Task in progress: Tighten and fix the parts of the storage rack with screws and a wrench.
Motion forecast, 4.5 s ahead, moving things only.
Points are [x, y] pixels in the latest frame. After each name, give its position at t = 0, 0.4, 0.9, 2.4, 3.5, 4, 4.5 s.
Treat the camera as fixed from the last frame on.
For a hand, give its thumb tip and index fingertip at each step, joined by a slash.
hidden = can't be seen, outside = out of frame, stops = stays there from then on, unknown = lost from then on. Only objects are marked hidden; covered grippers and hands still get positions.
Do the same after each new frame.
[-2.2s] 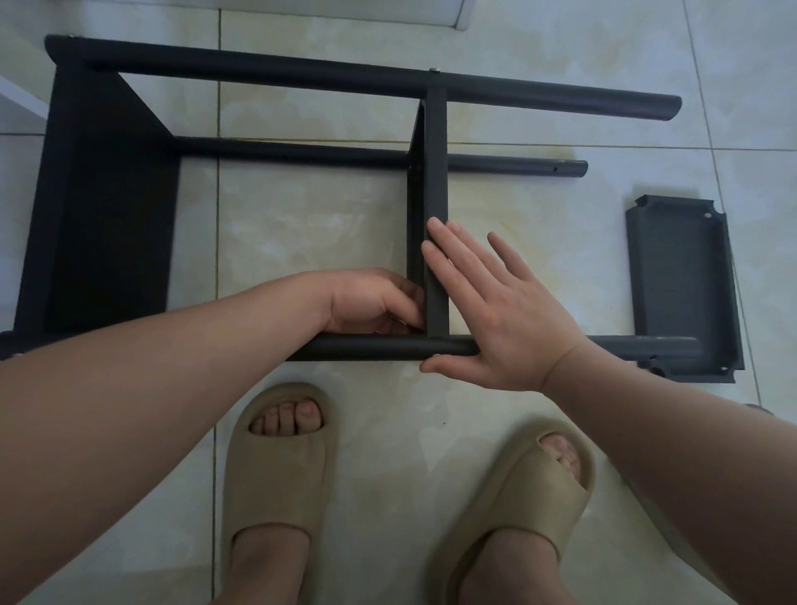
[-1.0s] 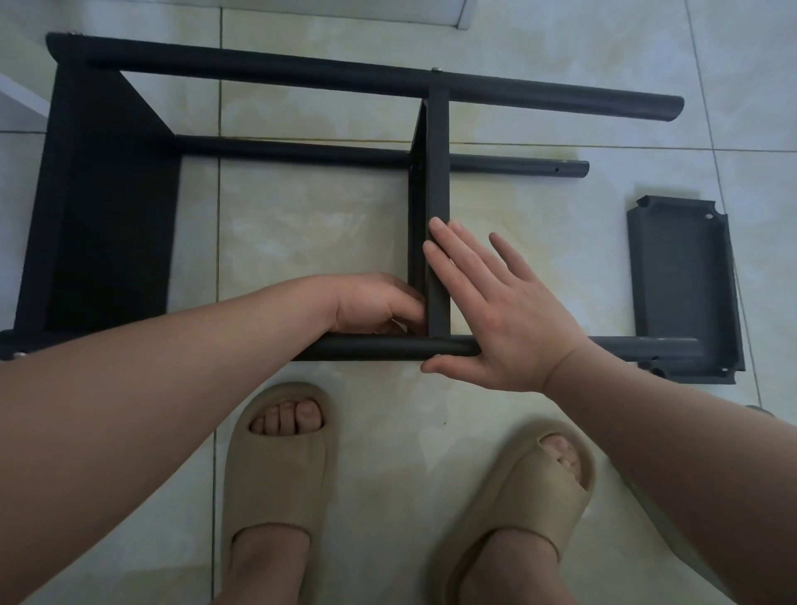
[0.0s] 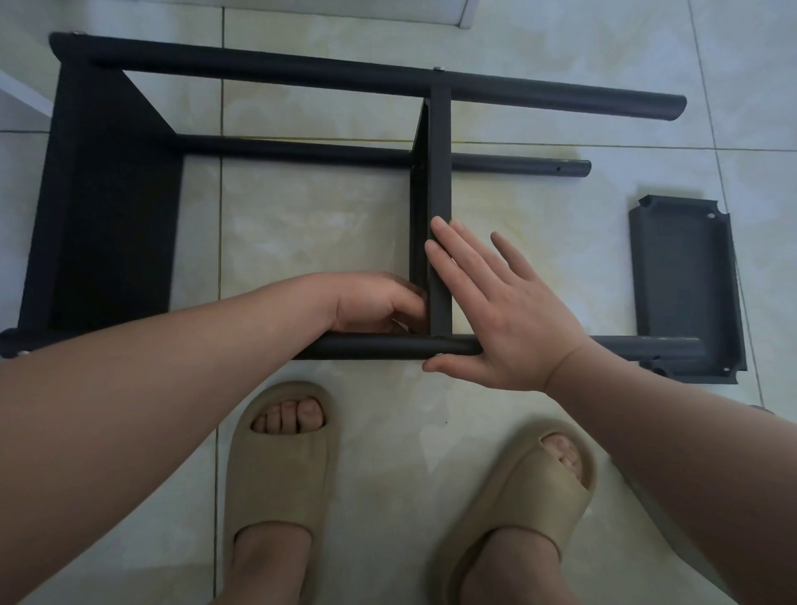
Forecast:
black metal storage rack frame: [431, 205] [431, 205] [431, 205] [431, 205] [429, 204] [430, 226] [458, 284]
left hand: [422, 327]/[436, 334] [423, 328]/[434, 328] [427, 329]/[436, 323] [421, 327]/[438, 327] [408, 317]/[409, 330] [383, 361]/[371, 347] [384, 216]/[372, 203]
right hand: [420, 354]/[437, 240] [421, 354]/[439, 240] [421, 354]/[438, 239] [422, 354]/[439, 240] [422, 358]/[432, 244] [521, 339]/[483, 254] [636, 250]/[632, 130]

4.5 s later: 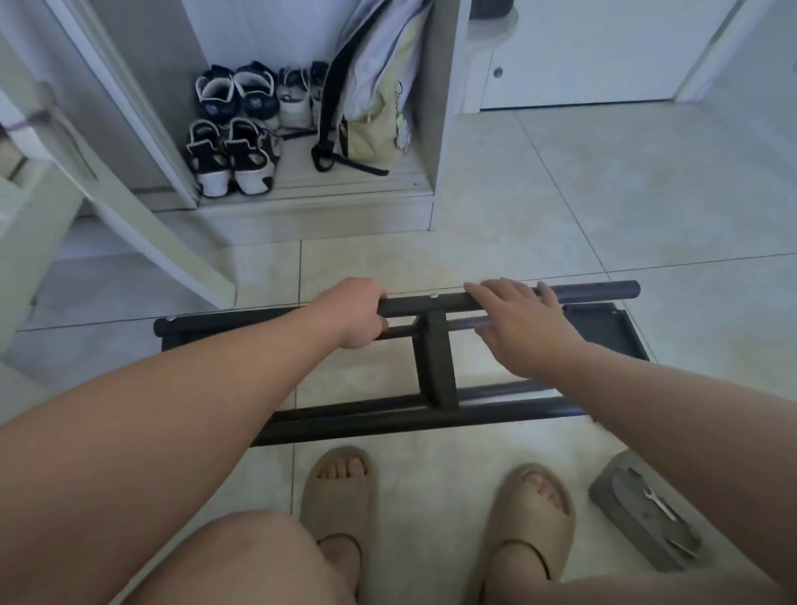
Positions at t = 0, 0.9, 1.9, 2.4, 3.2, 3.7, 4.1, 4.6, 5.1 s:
black metal storage rack frame: [433, 358] [417, 317] [417, 317] [417, 317] [417, 317] [417, 317] [417, 317] [424, 309] [424, 308]
small silver screw: hidden hidden [698, 540] [698, 514] [699, 467] [560, 322] [446, 330] [432, 329] [427, 333]
left hand: [386, 320]/[382, 315] [397, 267]/[383, 242] [631, 512]/[636, 480] [632, 509]/[621, 493] [602, 452]/[611, 448] [466, 334]/[470, 342] [386, 325]/[387, 300] [428, 289]/[412, 314] [431, 305]/[418, 331]
right hand: [478, 320]/[468, 281] [453, 290]/[465, 252] [704, 502]/[691, 485] [687, 537]/[676, 520] [696, 477]/[695, 475] [568, 329]/[570, 332] [465, 337]/[451, 337] [451, 334]/[451, 337] [439, 340]/[438, 345]

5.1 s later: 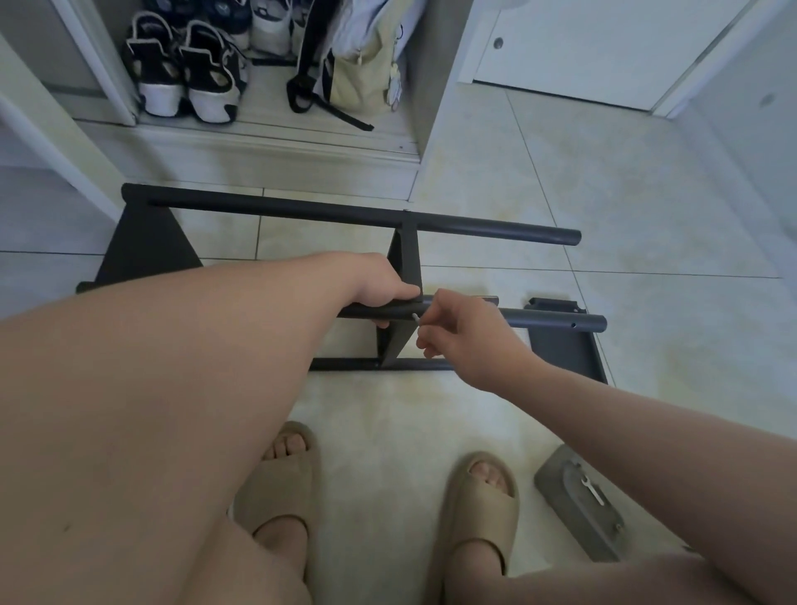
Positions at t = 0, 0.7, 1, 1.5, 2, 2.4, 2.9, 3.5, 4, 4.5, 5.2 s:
black metal storage rack frame: [402, 287] [400, 287] [400, 287] [400, 287] [396, 302] stops
left hand: [418, 286]/[398, 312] [410, 286]/[397, 311] [413, 286]/[398, 312] [412, 288]/[397, 312] [402, 273]/[397, 269] [571, 353]/[558, 359] [578, 473]/[562, 448] [571, 474]/[564, 464] [573, 477]/[562, 463] [562, 406]/[553, 423] [414, 271]/[433, 298]
right hand: [426, 327]/[426, 333] [426, 322]/[426, 326] [424, 317]/[423, 322] [415, 314]/[428, 312] [466, 355]/[469, 332] [603, 455]/[596, 398] [607, 508]/[593, 475] [626, 519]/[616, 511] [619, 525]/[605, 514] [627, 444]/[631, 440] [476, 279]/[476, 286]

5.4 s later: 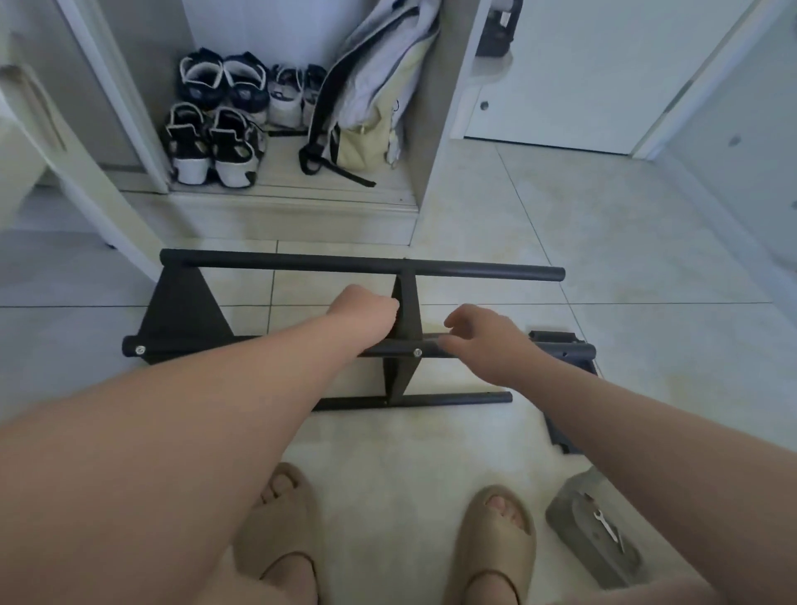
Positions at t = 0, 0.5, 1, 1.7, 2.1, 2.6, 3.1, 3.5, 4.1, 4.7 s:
black metal storage rack frame: [403, 328] [405, 330] [430, 414] [453, 463] stops
small silver screw: [417, 353] hidden hidden [465, 557] [468, 556] stops
left hand: [385, 307]/[387, 323] [414, 318]/[392, 338] [435, 441]/[408, 468] [466, 509]/[454, 534] [453, 514]/[437, 530] [418, 497]/[454, 506] [446, 505]/[458, 511] [443, 506]/[461, 511] [447, 514]/[451, 516] [450, 514]/[459, 524]
right hand: [438, 334]/[444, 325] [413, 349]/[432, 357] [428, 477]/[449, 492] [463, 565]/[473, 442] [463, 556]/[474, 436] stops

